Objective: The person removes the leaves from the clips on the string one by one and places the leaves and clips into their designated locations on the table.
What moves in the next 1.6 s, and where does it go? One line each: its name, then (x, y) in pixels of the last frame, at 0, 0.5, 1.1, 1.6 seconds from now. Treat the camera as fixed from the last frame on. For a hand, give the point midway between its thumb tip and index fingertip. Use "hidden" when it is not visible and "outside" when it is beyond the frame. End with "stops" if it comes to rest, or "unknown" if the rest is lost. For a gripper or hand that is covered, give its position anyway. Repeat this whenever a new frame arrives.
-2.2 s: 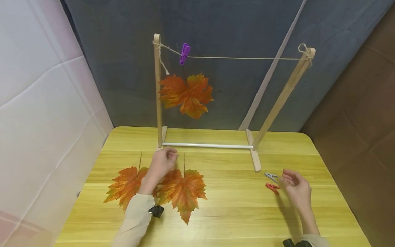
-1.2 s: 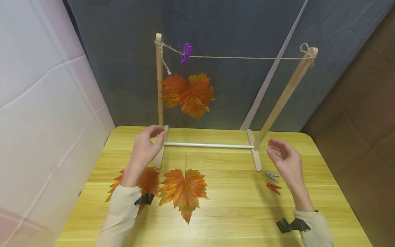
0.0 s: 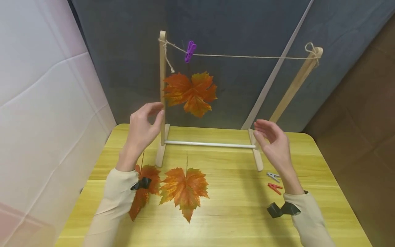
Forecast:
left hand: (155, 109) (158, 97) (164, 81) (171, 77)
right hand: (246, 127) (239, 113) (233, 96) (224, 81)

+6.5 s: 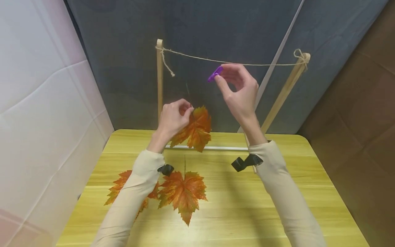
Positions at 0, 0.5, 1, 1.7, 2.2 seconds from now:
orange maple leaf: (195, 128) (196, 136) (198, 143) (208, 156) (216, 166)
purple clothespin: (215, 74) (223, 88) (231, 102) (240, 119) (248, 128)
left hand: (184, 109) (185, 117) (187, 124) (198, 134) (207, 142)
right hand: (210, 73) (218, 88) (226, 102) (236, 118) (244, 128)

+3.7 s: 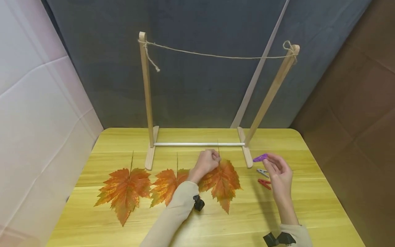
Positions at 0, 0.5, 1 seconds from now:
purple clothespin: (260, 158) (266, 172) (266, 183)
right hand: (256, 157) (261, 170) (262, 182)

